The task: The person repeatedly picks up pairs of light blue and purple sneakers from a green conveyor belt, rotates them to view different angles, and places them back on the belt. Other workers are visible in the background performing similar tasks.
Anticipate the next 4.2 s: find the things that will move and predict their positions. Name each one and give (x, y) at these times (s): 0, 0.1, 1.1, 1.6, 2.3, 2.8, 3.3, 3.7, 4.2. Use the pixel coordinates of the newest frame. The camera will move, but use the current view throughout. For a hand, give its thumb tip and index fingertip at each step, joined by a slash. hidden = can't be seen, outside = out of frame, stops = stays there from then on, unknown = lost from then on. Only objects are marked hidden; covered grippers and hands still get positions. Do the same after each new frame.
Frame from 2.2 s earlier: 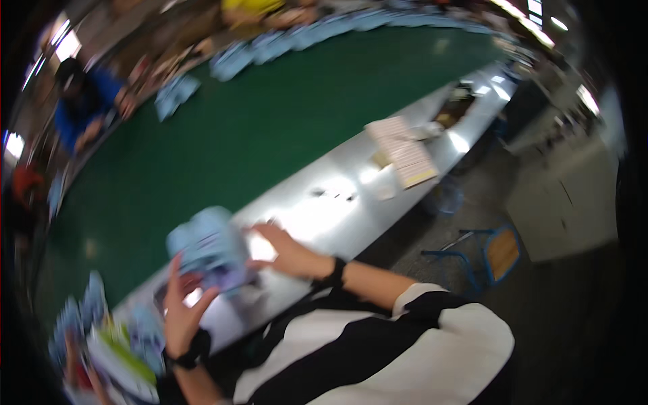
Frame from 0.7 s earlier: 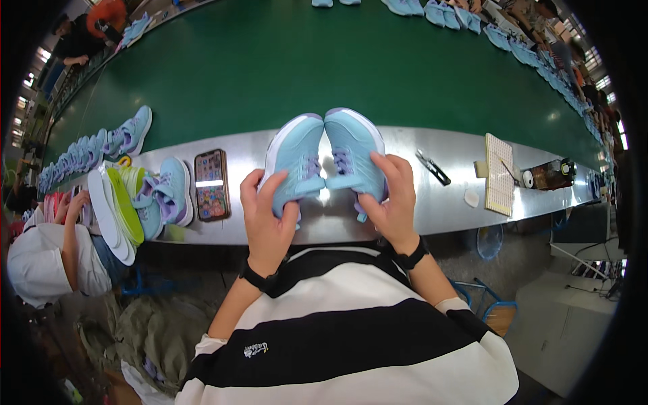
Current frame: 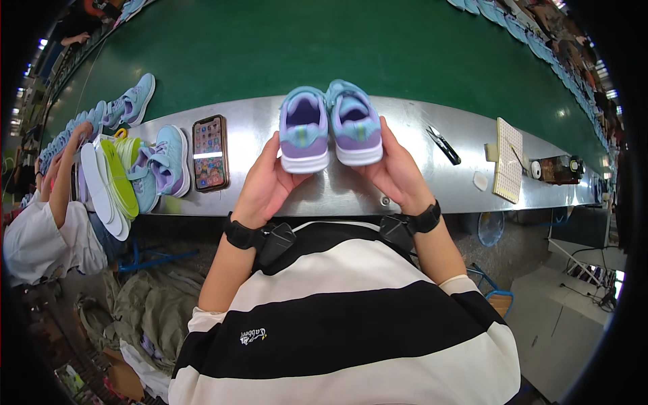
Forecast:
light blue and purple sneaker: (304, 130) (303, 118) (293, 119) stops
light blue and purple sneaker: (353, 123) (350, 110) (367, 148) (373, 153) (371, 155) (373, 158) (372, 165) (367, 167) (358, 140)
left hand: (272, 137)/(298, 131) (272, 130)/(298, 123) (320, 137)/(310, 110) (340, 137)/(329, 120) (339, 144)/(328, 127) (332, 149)/(331, 138) (339, 150)/(335, 138) (340, 154)/(334, 146) (302, 175)/(283, 148)
right hand: (385, 120)/(352, 118) (380, 110)/(347, 107) (392, 150)/(371, 119) (380, 179)/(393, 126) (379, 185)/(399, 129) (374, 186)/(399, 136) (382, 188)/(388, 137) (381, 186)/(379, 136) (372, 156)/(380, 117)

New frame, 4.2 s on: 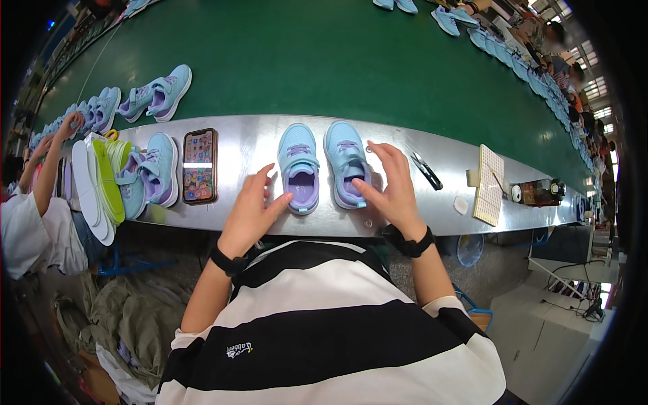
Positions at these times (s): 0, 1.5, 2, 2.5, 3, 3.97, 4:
light blue and purple sneaker: (137, 101) (137, 101) (152, 109) (193, 101) (283, 176) (283, 146) (285, 149)
light blue and purple sneaker: (170, 93) (170, 93) (181, 103) (221, 97) (322, 162) (343, 147) (345, 149)
left hand: (291, 194)/(273, 167) (276, 197)/(272, 194) (274, 198)/(270, 195) (270, 193)/(268, 185) (286, 195)/(271, 172) (267, 190)/(253, 153) (268, 192)/(253, 156)
right hand: (359, 179)/(369, 143) (207, 65)/(189, 61) (182, 91)/(168, 93) (221, 80)/(195, 87) (339, 177)/(359, 127) (348, 187)/(360, 147) (348, 190)/(365, 149)

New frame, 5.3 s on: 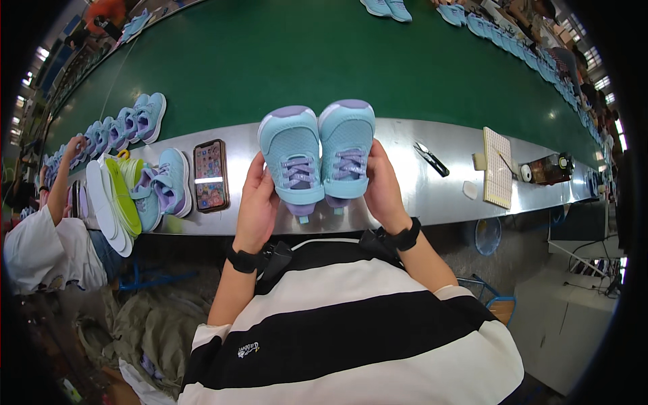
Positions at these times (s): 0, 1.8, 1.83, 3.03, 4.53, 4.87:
light blue and purple sneaker: (138, 117) (138, 117) (138, 117) (296, 170) (287, 173) (287, 150)
light blue and purple sneaker: (152, 117) (152, 117) (152, 117) (335, 169) (350, 164) (333, 142)
left hand: (270, 167)/(269, 146) (264, 173)/(265, 162) (252, 158)/(252, 148) (300, 191)/(279, 171) (265, 167)/(278, 158) (263, 157)/(287, 150)
right hand: (364, 154)/(351, 134) (399, 109)/(392, 78) (389, 135)/(379, 102) (347, 185)/(353, 165) (368, 150)/(352, 141) (360, 138)/(332, 135)

